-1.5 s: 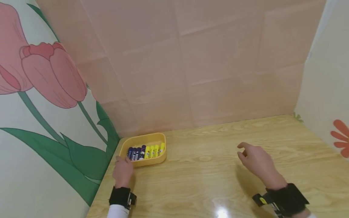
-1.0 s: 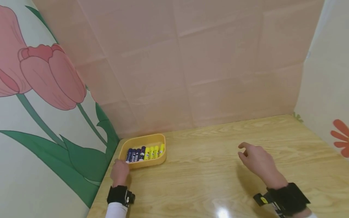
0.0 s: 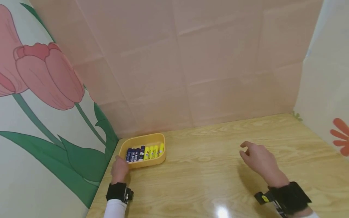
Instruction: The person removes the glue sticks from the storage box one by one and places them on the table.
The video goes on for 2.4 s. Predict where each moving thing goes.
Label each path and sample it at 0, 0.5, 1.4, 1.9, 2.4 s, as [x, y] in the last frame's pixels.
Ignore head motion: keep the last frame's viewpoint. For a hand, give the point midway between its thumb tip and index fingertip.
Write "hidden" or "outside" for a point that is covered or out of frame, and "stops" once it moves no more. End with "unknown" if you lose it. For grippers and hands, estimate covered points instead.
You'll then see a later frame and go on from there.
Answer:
yellow plastic storage box: [142, 150] [145, 150] [157, 153] [165, 155] [172, 156]
left hand: [128, 160] [131, 161] [142, 163] [149, 164] [155, 164]
right hand: [249, 150] [249, 151] [246, 152] [244, 153] [242, 151]

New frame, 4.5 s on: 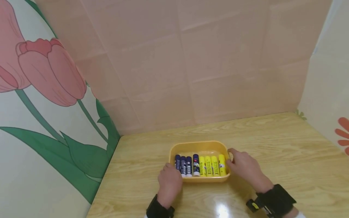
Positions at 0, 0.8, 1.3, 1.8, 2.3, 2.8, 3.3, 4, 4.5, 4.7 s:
right hand: [238, 156] [242, 159] [242, 160] [242, 160] [241, 155] [232, 158] [230, 160] stops

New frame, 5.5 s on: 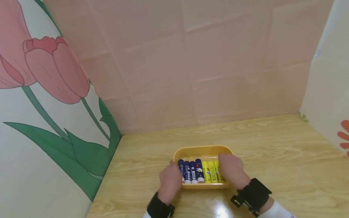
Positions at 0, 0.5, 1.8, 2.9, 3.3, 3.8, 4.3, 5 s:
yellow glue stick: hidden [228, 168] [230, 164] [250, 163] [249, 167] [249, 171] [249, 171] [246, 169]
right hand: [231, 164] [232, 160] [235, 153] [255, 152] [255, 157] [253, 162] [254, 161] [251, 159]

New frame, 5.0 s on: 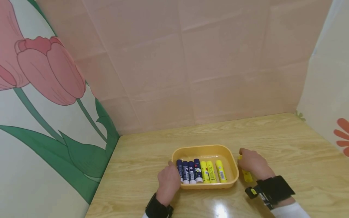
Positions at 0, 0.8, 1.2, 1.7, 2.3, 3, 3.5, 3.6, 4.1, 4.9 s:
right hand: [250, 158] [251, 159] [251, 159] [252, 158] [253, 157] [251, 150] [240, 149] [238, 149] [229, 155] [226, 162]

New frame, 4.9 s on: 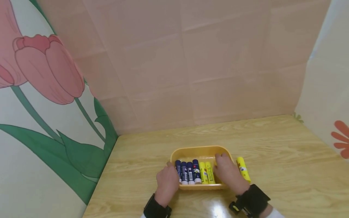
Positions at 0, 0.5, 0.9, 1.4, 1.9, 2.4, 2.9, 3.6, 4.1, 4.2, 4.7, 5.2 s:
yellow glue stick: hidden hidden hidden [217, 171] [217, 170] [218, 170] [218, 169] [218, 168] [219, 168] [219, 168] [223, 168] [226, 166]
right hand: [224, 163] [223, 167] [224, 168] [224, 165] [223, 165] [224, 165] [223, 163] [223, 162] [223, 162] [223, 161] [226, 159] [229, 157]

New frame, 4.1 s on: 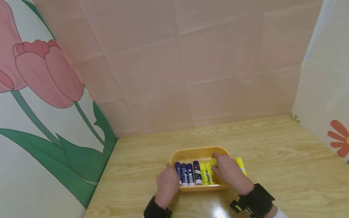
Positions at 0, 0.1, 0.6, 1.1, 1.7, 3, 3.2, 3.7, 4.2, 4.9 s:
yellow glue stick: [218, 169] [218, 169] [222, 168] [225, 167] [234, 164] [252, 168] [252, 169] [253, 171] [250, 171] [249, 170]
right hand: [222, 163] [222, 162] [225, 160] [228, 158] [237, 154] [256, 160] [257, 160] stops

